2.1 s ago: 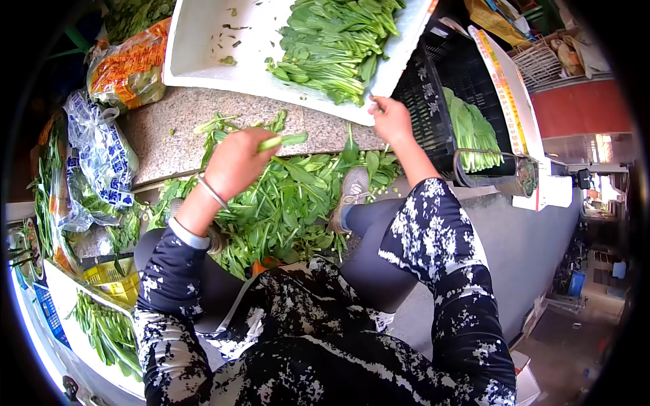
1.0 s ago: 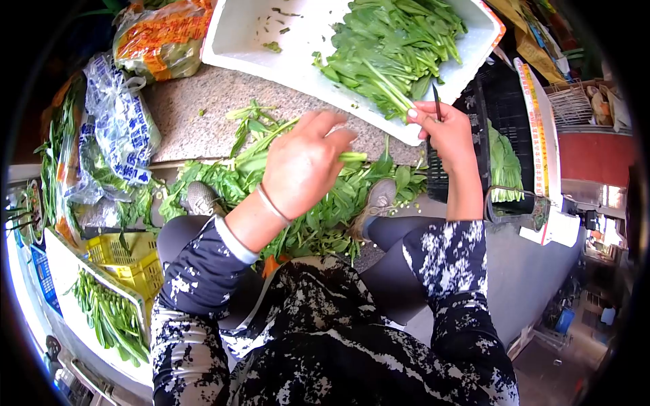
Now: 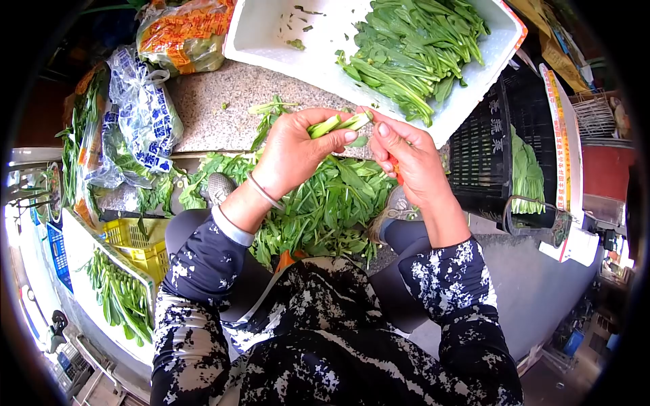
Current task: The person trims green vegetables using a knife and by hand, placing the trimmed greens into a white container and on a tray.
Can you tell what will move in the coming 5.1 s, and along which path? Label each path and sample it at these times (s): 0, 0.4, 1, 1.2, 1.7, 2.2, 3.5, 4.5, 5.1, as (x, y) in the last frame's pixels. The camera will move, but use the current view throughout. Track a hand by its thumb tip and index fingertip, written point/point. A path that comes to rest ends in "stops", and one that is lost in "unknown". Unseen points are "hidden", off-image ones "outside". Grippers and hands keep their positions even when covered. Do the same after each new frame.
small knife with orange-red handle: (394, 162) (394, 168) (386, 169) (384, 169) hidden hidden (453, 126) (385, 164) hidden
bunch of leafy green stalks: (327, 128) (317, 131) (325, 150) (324, 147) (308, 141) (314, 139) (315, 159) (343, 130) (326, 146)
left hand: (353, 134)/(350, 122) (333, 127)/(337, 122) (334, 126)/(343, 133) (339, 131)/(342, 133) (326, 159)/(318, 153) (333, 148)/(330, 135) (351, 162)/(368, 145) (343, 134)/(345, 121) (321, 150)/(326, 138)
right hand: (380, 125)/(362, 114) (373, 128)/(358, 123) (368, 129)/(348, 118) (363, 132)/(345, 119) (369, 136)/(376, 124) (429, 108)/(431, 106) (437, 110)/(428, 115) (372, 126)/(364, 112) (364, 146)/(355, 136)

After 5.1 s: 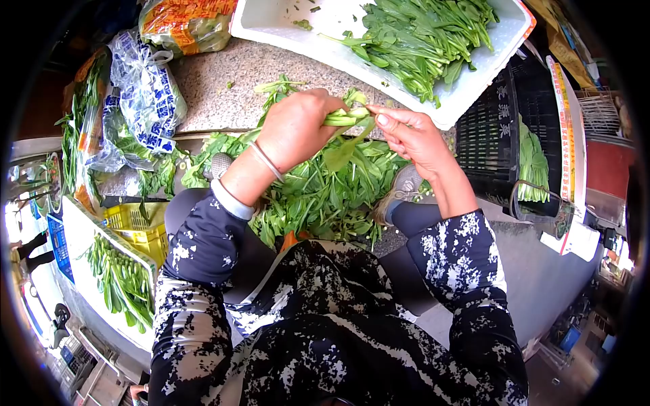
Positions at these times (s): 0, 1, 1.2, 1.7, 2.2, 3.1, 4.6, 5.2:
small knife with orange-red handle: hidden (383, 116) (396, 106) (475, 105) hidden hidden (393, 137) (412, 94)
bunch of leafy green stalks: (340, 119) (307, 100) (311, 93) (319, 117) (329, 115) (314, 91) (338, 93) (317, 103)
left hand: (335, 123)/(341, 110) (304, 66)/(307, 73) (306, 64)/(310, 71) (342, 120)/(330, 119) (342, 123)/(333, 124) (333, 97)/(326, 95) (356, 100)/(343, 101) (332, 81)/(338, 88)
right hand: (380, 119)/(369, 110) (359, 121)/(363, 118) (373, 111)/(374, 113) (457, 88)/(456, 88) (365, 135)/(366, 130) (431, 97)/(434, 96) (385, 93)/(370, 85) (396, 90)/(389, 91)

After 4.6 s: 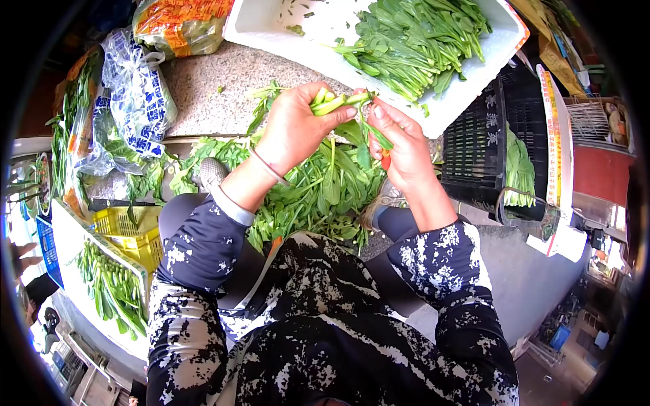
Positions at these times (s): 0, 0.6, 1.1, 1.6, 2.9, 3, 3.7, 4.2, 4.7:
small knife with orange-red handle: (384, 150) (403, 106) (384, 116) hidden hidden hidden (409, 138) (429, 88) (439, 62)
bunch of leafy green stalks: (331, 106) (311, 115) (330, 120) (339, 136) (337, 139) (336, 128) (362, 123) (356, 125) (340, 106)
left hand: (348, 113)/(335, 113) (326, 94)/(332, 100) (348, 129)/(342, 122) (366, 156)/(366, 126) (347, 91)/(364, 102) (340, 80)/(357, 87) (378, 131)/(377, 116) (374, 135)/(364, 130) (354, 111)/(345, 107)
right hand: (378, 107)/(363, 97) (388, 103)/(380, 103) (355, 119)/(364, 113) (358, 131)/(351, 127) (414, 139)/(411, 133) (393, 157)/(398, 149) (396, 139)/(392, 111) (398, 116)/(394, 104) (428, 63)/(446, 62)

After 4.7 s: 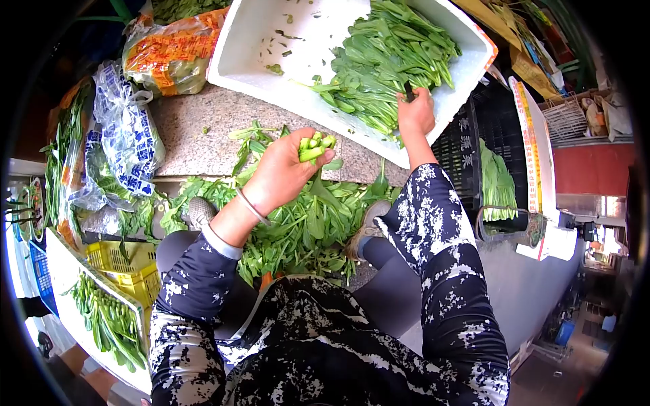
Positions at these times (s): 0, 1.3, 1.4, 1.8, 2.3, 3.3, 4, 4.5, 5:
small knife with orange-red handle: (409, 94) (400, 128) (381, 141) (367, 149) (359, 169) (368, 191) (408, 139) (423, 120) (401, 145)
bunch of leafy green stalks: (315, 152) (311, 170) (308, 175) (303, 149) (305, 159) (315, 166) (298, 173) (287, 167) (307, 155)
left hand: (327, 156)/(319, 153) (323, 165)/(324, 154) (315, 165)/(325, 156) (322, 157)/(311, 145) (327, 162)/(316, 148) (322, 180)/(318, 164) (309, 155)/(314, 130) (289, 136)/(297, 130) (332, 168)/(321, 150)
right hand: (399, 96)/(416, 93) (384, 121)/(383, 124) (362, 133)/(361, 136) (352, 140)/(348, 140) (362, 146)/(339, 148) (349, 169)/(335, 153) (425, 92)/(428, 99) (425, 92)/(421, 98) (368, 151)/(369, 153)

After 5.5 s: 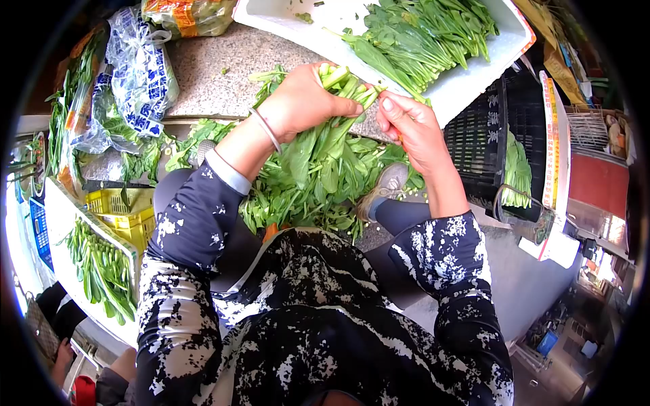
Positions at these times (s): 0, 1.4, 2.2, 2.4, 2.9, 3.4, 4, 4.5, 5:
small knife with orange-red handle: (397, 132) hidden hidden hidden hidden (416, 77) (417, 88) hidden hidden
bunch of leafy green stalks: (333, 112) (326, 98) (319, 74) (317, 77) (354, 88) (353, 88) (355, 89) (337, 85) (325, 87)
left hand: (365, 108)/(357, 94) (342, 126)/(337, 105) (341, 86)/(332, 73) (343, 80)/(329, 68) (337, 110)/(329, 87) (360, 122)/(350, 98) (372, 120)/(359, 96) (351, 112)/(339, 86) (346, 103)/(338, 89)
right hand: (384, 101)/(371, 107) (369, 128)/(371, 116) (446, 62)/(449, 62) (471, 56)/(472, 62) (385, 79)/(394, 70) (390, 80)/(388, 73) (398, 79)/(389, 75) (367, 90)/(362, 101) (375, 83)/(363, 72)

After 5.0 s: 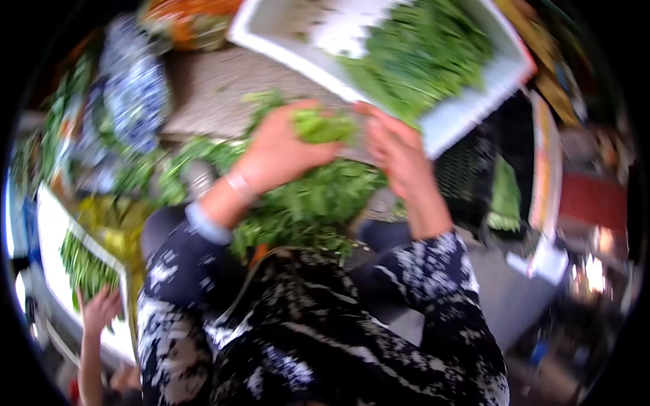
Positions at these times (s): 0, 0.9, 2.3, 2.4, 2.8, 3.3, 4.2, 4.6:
small knife with orange-red handle: hidden (457, 101) hidden hidden hidden (394, 138) (388, 175) hidden
bunch of leafy green stalks: (320, 128) (329, 128) (325, 150) (328, 151) (335, 151) (342, 158) (345, 149) (322, 137)
left hand: (340, 146)/(333, 130) (351, 142)/(343, 127) (343, 169)/(343, 144) (350, 168)/(348, 140) (342, 163)/(349, 143) (342, 167)/(351, 146) (343, 171)/(337, 154) (343, 160)/(335, 150)
right hand: (371, 123)/(359, 108) (435, 99)/(434, 99) (389, 113)/(384, 113) (397, 117)/(405, 114) (409, 107)/(411, 110) (379, 128)/(368, 138) (378, 132)/(372, 112) (379, 123)/(374, 100)

